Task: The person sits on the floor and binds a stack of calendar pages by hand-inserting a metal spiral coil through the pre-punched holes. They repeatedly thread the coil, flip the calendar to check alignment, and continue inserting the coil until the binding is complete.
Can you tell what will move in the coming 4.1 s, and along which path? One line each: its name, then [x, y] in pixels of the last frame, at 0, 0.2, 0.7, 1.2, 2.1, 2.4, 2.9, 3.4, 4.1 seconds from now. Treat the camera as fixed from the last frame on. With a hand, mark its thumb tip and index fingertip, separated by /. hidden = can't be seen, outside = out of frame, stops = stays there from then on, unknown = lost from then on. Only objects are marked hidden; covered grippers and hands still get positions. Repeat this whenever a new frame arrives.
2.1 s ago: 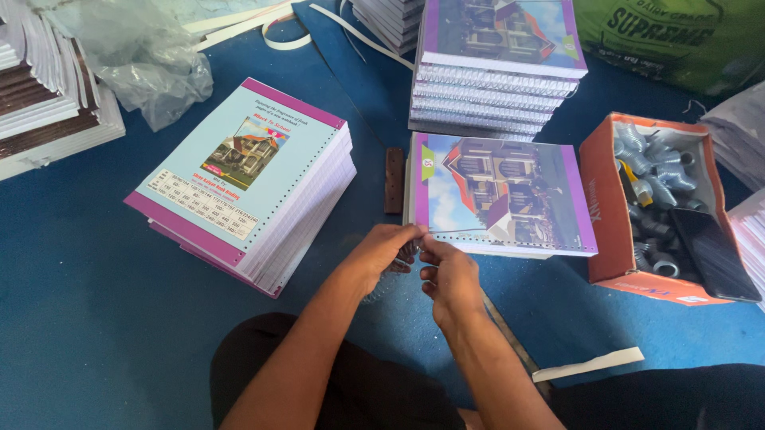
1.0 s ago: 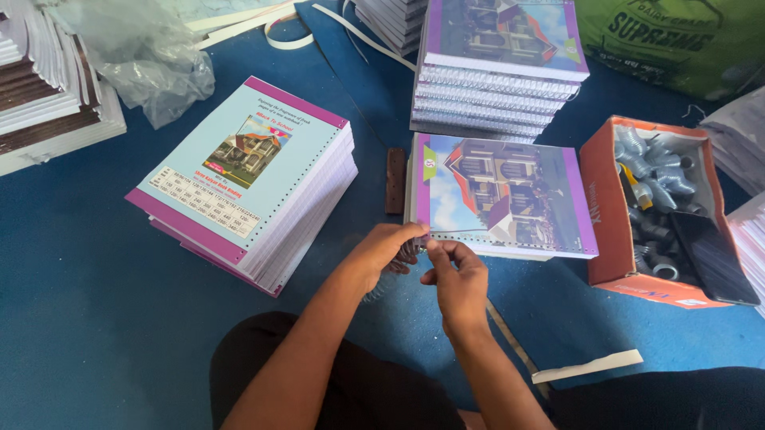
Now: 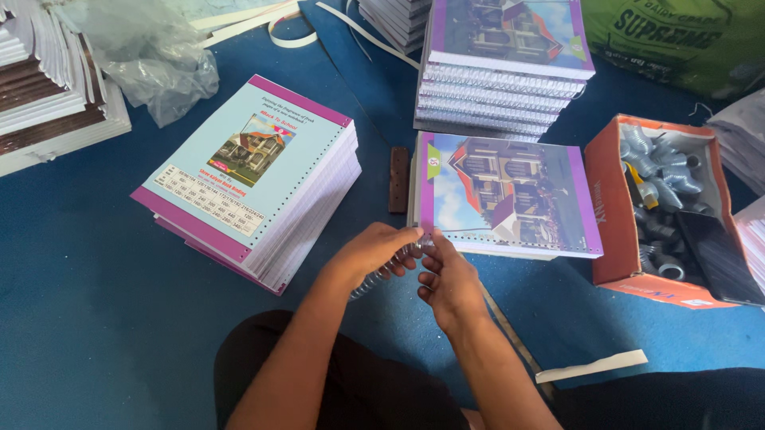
purple punched notebook with house cover: [506, 195] [506, 195] [506, 195] [506, 195] [485, 193] [489, 192] [498, 147] [512, 151] [506, 144]
spiral binding coil: [382, 270] [377, 272] [381, 268] [387, 266] [367, 258] [363, 253] [363, 223] [346, 218] [347, 222]
left hand: [419, 231]/[417, 253] [427, 243]/[415, 245] [426, 237]/[414, 247] [424, 223]/[421, 242] [397, 206]/[400, 208] [410, 188]/[411, 203] [411, 160]/[409, 157] [408, 171]/[398, 141] [423, 155]/[413, 140]
right hand: [439, 233]/[424, 249] [440, 232]/[425, 253] [439, 233]/[426, 244] [439, 232]/[426, 247] [590, 222]/[568, 227] [563, 200]/[549, 214] [561, 178]/[555, 165] [566, 185]/[569, 158] [562, 174]/[565, 149]

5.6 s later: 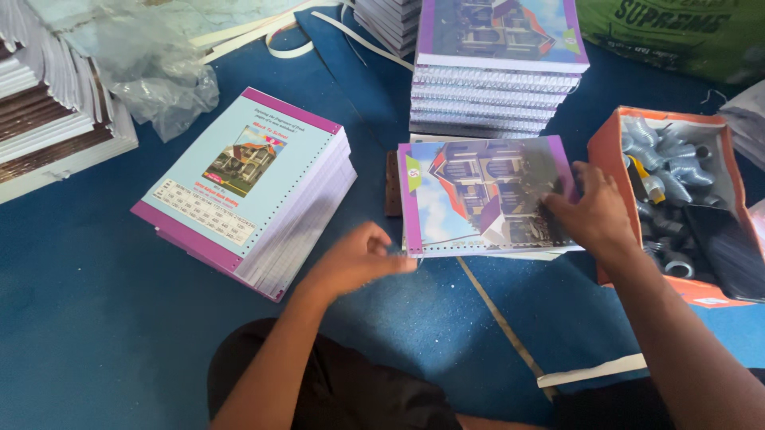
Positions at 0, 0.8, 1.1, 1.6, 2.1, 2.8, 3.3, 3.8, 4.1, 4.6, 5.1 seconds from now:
spiral binding coil: hidden [378, 281] [376, 285] [382, 285] [379, 286] [367, 281] [371, 276] [360, 283] [367, 278] stops
left hand: [410, 265]/[384, 242] [410, 256]/[399, 270] [411, 251]/[404, 266] [413, 241]/[418, 252] [412, 243]/[417, 253] [402, 253]/[393, 240] [403, 273]/[395, 235] [401, 255]/[394, 249] [404, 256]/[395, 261] [402, 265]/[397, 260] [402, 263]/[397, 263]
right hand: [548, 196]/[581, 161] [426, 260]/[417, 266] [426, 260]/[416, 264] [426, 258]/[412, 265] [427, 261]/[413, 267] [424, 249]/[417, 258] [421, 250]/[420, 257] [416, 256]/[415, 268] [430, 251]/[417, 260] [431, 248]/[415, 261] [431, 242]/[411, 267]

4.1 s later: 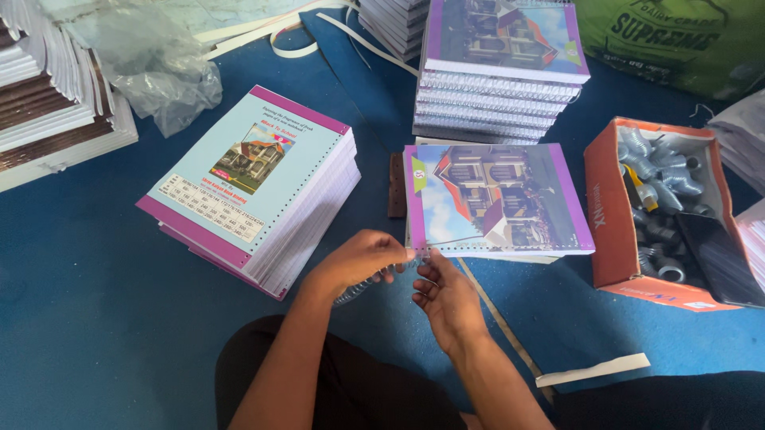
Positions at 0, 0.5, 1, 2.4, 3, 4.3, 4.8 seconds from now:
left hand: [413, 255]/[403, 260] [411, 264]/[405, 260] [411, 262]/[405, 262] [420, 239]/[420, 250] [407, 254]/[400, 232] [406, 247]/[396, 236] [409, 261]/[398, 231]

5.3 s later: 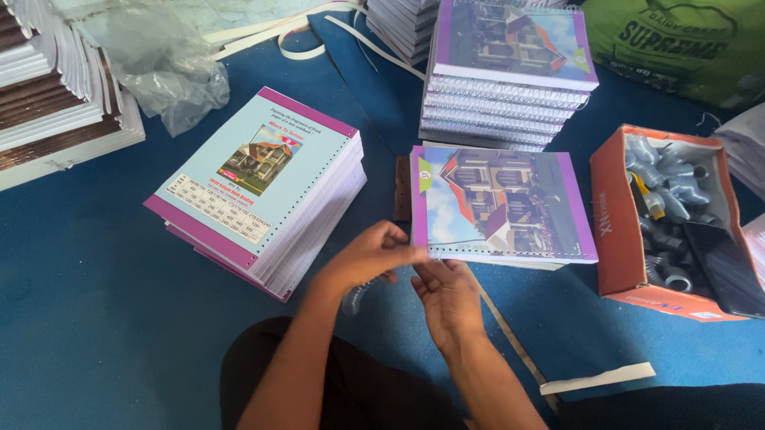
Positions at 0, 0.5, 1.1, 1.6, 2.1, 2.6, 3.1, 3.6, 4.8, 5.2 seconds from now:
left hand: [419, 252]/[404, 243] [411, 247]/[403, 243] [409, 246]/[404, 243] [412, 271]/[399, 224] [416, 247]/[402, 235] [411, 249]/[401, 237] [410, 261]/[401, 237] [411, 276]/[405, 243] [413, 274]/[407, 236] [414, 251]/[407, 244]
right hand: [429, 255]/[429, 248] [429, 259]/[429, 251] [447, 247]/[428, 255] [454, 247]/[426, 253] [432, 253]/[431, 247] [431, 254]/[427, 248] [443, 249]/[425, 251] [455, 251]/[431, 264] [456, 249]/[438, 254] [443, 253]/[438, 247]

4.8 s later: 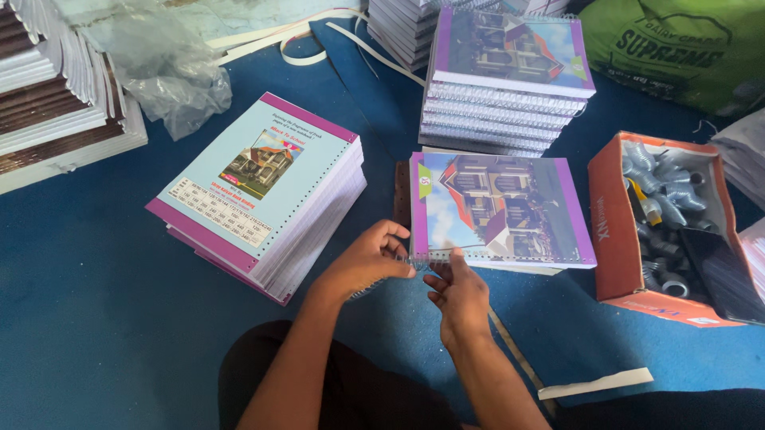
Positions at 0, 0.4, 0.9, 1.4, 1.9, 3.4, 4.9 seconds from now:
left hand: [414, 275]/[409, 238] [416, 252]/[409, 245] [414, 260]/[405, 242] [413, 263]/[401, 239] [413, 263]/[402, 242] [416, 276]/[406, 232] [421, 246]/[417, 260]
right hand: [458, 251]/[440, 256] [445, 255]/[439, 249] [442, 254]/[438, 252] [438, 257]/[430, 256] [459, 253]/[437, 260] [449, 251]/[439, 259] [473, 259]/[447, 257]

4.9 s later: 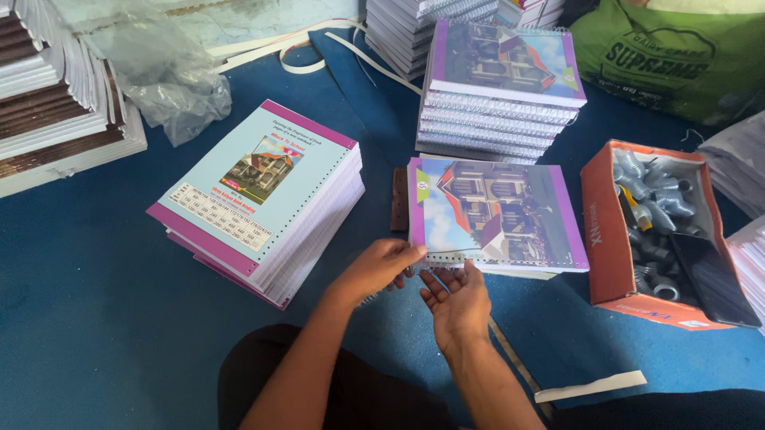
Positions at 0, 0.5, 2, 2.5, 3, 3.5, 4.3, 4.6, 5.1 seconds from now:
spiral binding coil: [399, 274] [396, 274] [387, 277] [385, 280] [388, 276] [394, 267] [392, 258] stops
left hand: [421, 249]/[417, 263] [420, 253]/[408, 256] [410, 257]/[402, 241] [412, 266]/[399, 233] [409, 262]/[380, 216] [410, 265]/[393, 219] [416, 265]/[416, 278] [419, 254]/[421, 262] [418, 251]/[421, 251]
right hand: [472, 261]/[446, 259] [463, 252]/[439, 265] [435, 253]/[429, 251] [439, 254]/[433, 250] [440, 250]/[433, 257] [449, 245]/[433, 258] [468, 244]/[439, 268] [468, 248]/[447, 263] [481, 236]/[449, 269]

